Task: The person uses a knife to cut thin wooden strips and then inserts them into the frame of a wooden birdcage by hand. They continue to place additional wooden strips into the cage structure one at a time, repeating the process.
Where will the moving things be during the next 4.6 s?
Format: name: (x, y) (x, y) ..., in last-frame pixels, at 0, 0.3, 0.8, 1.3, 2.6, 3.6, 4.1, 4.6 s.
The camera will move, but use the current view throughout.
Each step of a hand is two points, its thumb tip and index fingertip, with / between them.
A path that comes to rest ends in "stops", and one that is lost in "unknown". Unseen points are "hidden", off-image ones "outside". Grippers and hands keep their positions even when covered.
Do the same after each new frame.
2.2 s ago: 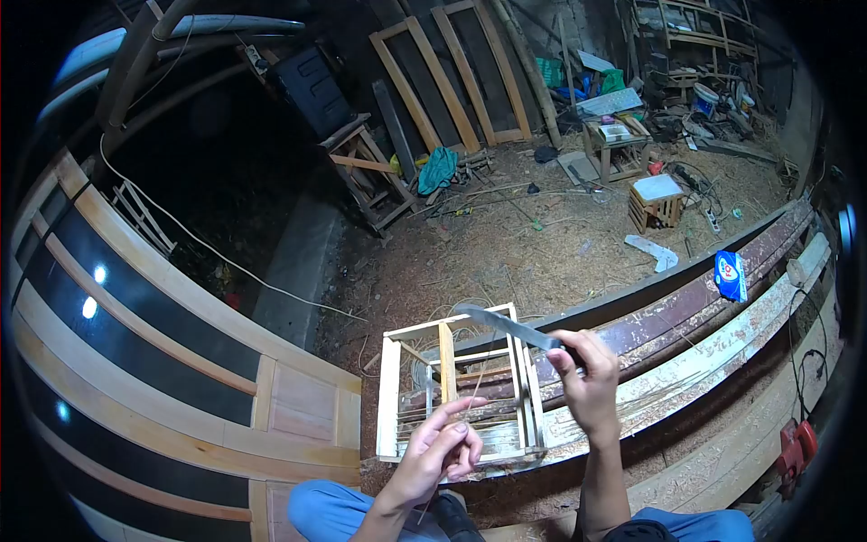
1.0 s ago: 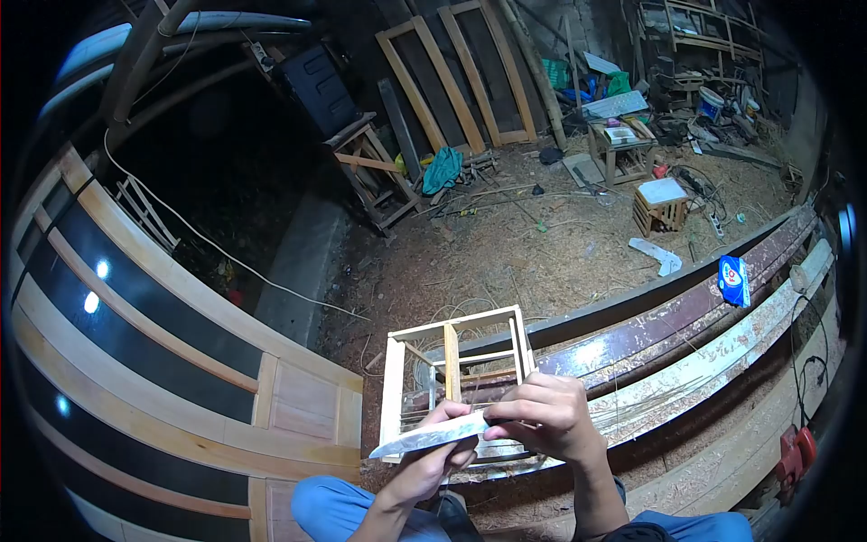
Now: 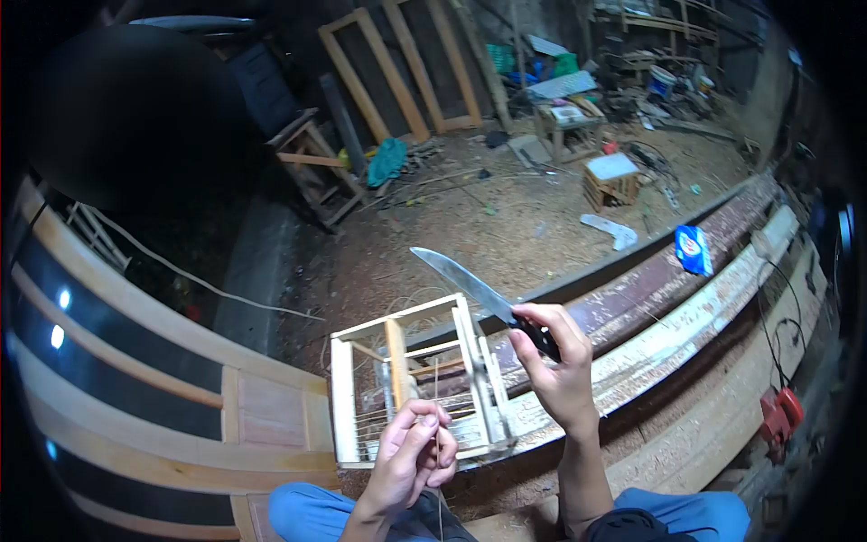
black-handled knife: (490, 301) (625, 279) (595, 341) (590, 342) (588, 356) stops
thin wooden strip: (439, 467) (512, 435) (571, 400) (563, 393) (437, 372) (442, 395) (442, 400) (440, 404)
left hand: (429, 413)/(443, 412) (573, 397)/(578, 393) (568, 372)/(567, 371) (560, 354)/(558, 355) (395, 407)/(387, 390) (400, 408)/(392, 398) stops
right hand: (514, 330)/(518, 305) (635, 313)/(641, 291) (601, 359)/(606, 340) (597, 357)/(611, 340) (458, 376)/(455, 364) (455, 396)/(454, 386) (459, 399)/(460, 389) (462, 402)/(461, 392)

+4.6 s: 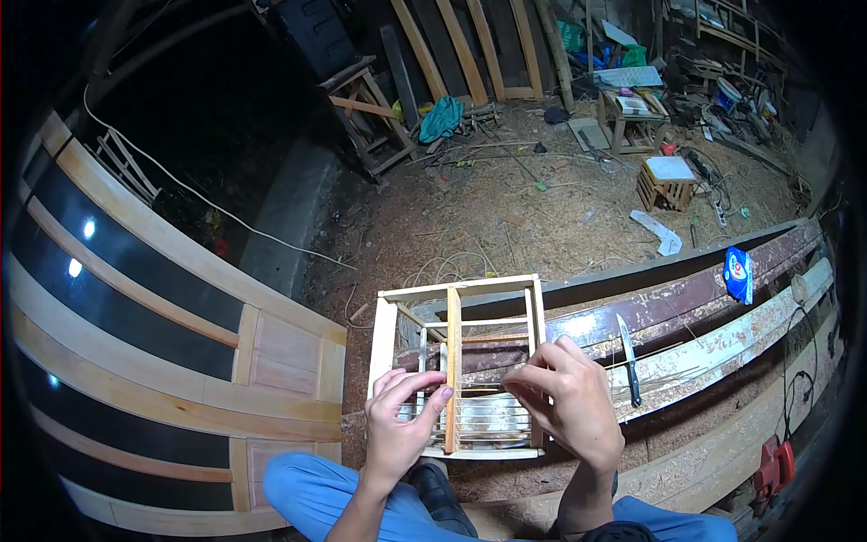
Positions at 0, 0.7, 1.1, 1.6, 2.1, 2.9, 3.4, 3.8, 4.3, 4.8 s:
thin wooden strip: (488, 388) (445, 396) (436, 394) (454, 384) (454, 386) (452, 386) (452, 386) (451, 387) (473, 383) (498, 382)
left hand: (449, 388)/(440, 376) (392, 384)/(374, 358) (403, 395)/(406, 375) (407, 386)/(407, 380) (405, 389)/(407, 382) (402, 386)/(404, 382) (399, 386)/(400, 384) (402, 387)/(404, 382) (403, 383)/(403, 375) (438, 383)/(431, 366)
right hand: (513, 390)/(514, 378) (490, 395)/(480, 385) (470, 391)/(455, 360) (488, 388)/(476, 364) (489, 384)/(476, 359) (487, 388)/(472, 360) (476, 390)/(466, 366) (478, 388)/(466, 363) (550, 380)/(540, 336) (549, 380)/(548, 340)

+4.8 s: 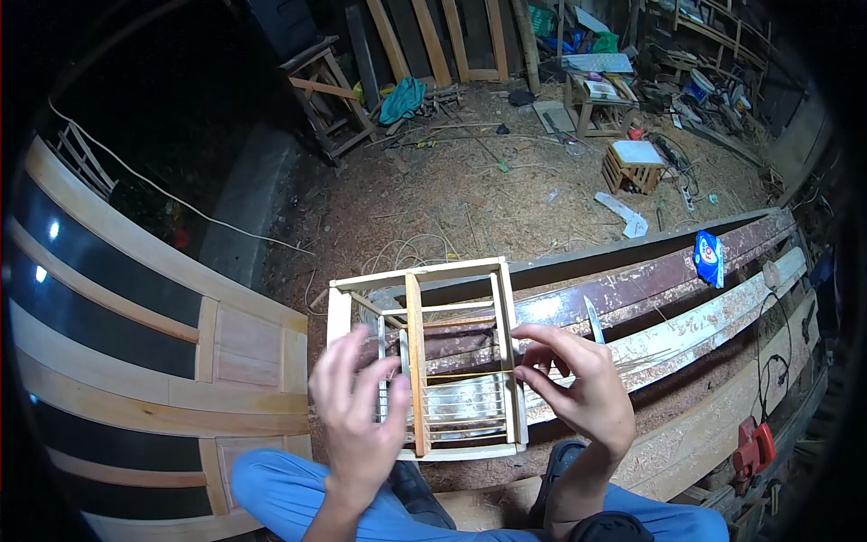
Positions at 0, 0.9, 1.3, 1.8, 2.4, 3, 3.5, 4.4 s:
thin wooden strip: (463, 375) (509, 372) (510, 370) (508, 371) (508, 371) (507, 372) (503, 375) (481, 383)
left hand: (397, 378)/(389, 360) (501, 377)/(500, 365) (504, 376)/(501, 363) (499, 376)/(497, 363) (500, 376)/(499, 363) (496, 374)/(498, 359) (491, 373)/(497, 357) (463, 372)/(479, 351)
right hand: (519, 372)/(516, 328) (518, 372)/(514, 331) (522, 371)/(515, 331) (524, 376)/(512, 339) (529, 368)/(520, 326) (523, 394)/(510, 359) (514, 390)/(520, 380) (511, 402)/(505, 387)

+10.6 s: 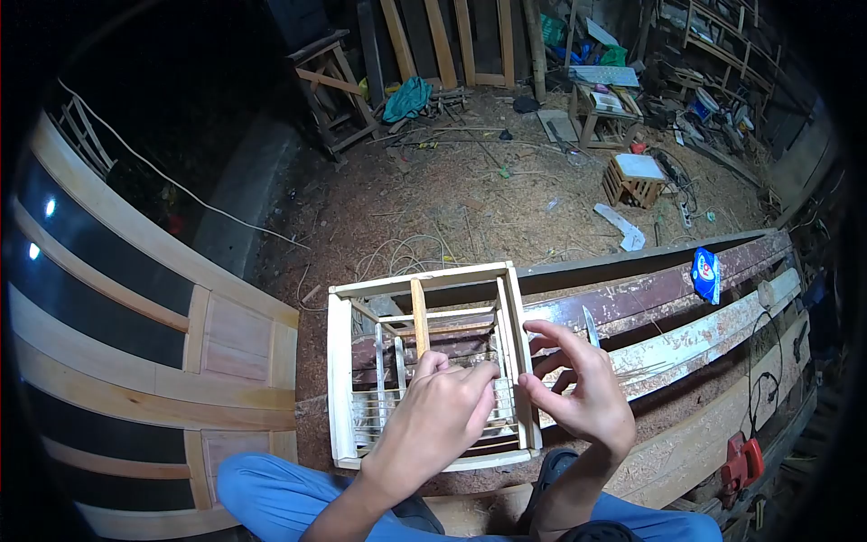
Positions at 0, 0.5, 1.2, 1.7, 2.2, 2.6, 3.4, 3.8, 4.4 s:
thin wooden strip: (500, 381) (504, 379) (504, 382) (430, 388) stops
left hand: (491, 387)/(494, 376) (493, 384)/(495, 375) (496, 388)/(503, 371) (396, 388)/(397, 384) (401, 394)/(403, 392) stops
right hand: (522, 377)/(527, 320) (524, 378)/(528, 317) (524, 377)/(529, 319) (478, 393)/(471, 375) (471, 394)/(463, 385) (465, 396)/(462, 385) stops

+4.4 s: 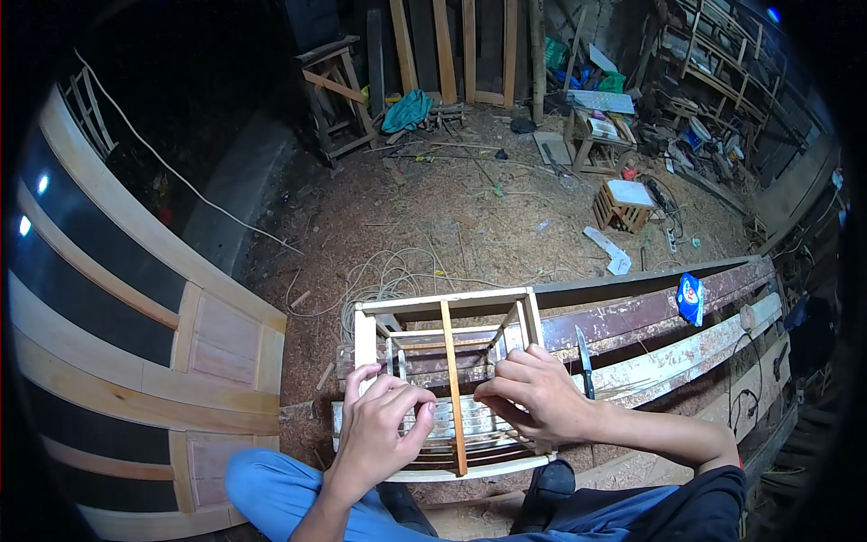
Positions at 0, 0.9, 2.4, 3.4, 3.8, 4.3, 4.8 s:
left hand: (432, 403)/(428, 403) (428, 406)/(427, 401) (401, 405)/(403, 391) (421, 402)/(426, 398) (416, 400)/(412, 400) (414, 399)/(411, 397) (430, 436)/(430, 425)
right hand: (486, 404)/(483, 393) (489, 404)/(480, 393) (504, 397)/(496, 388) (502, 401)/(497, 393) (491, 396)/(495, 390) (492, 398)/(494, 389) (498, 428)/(495, 411)

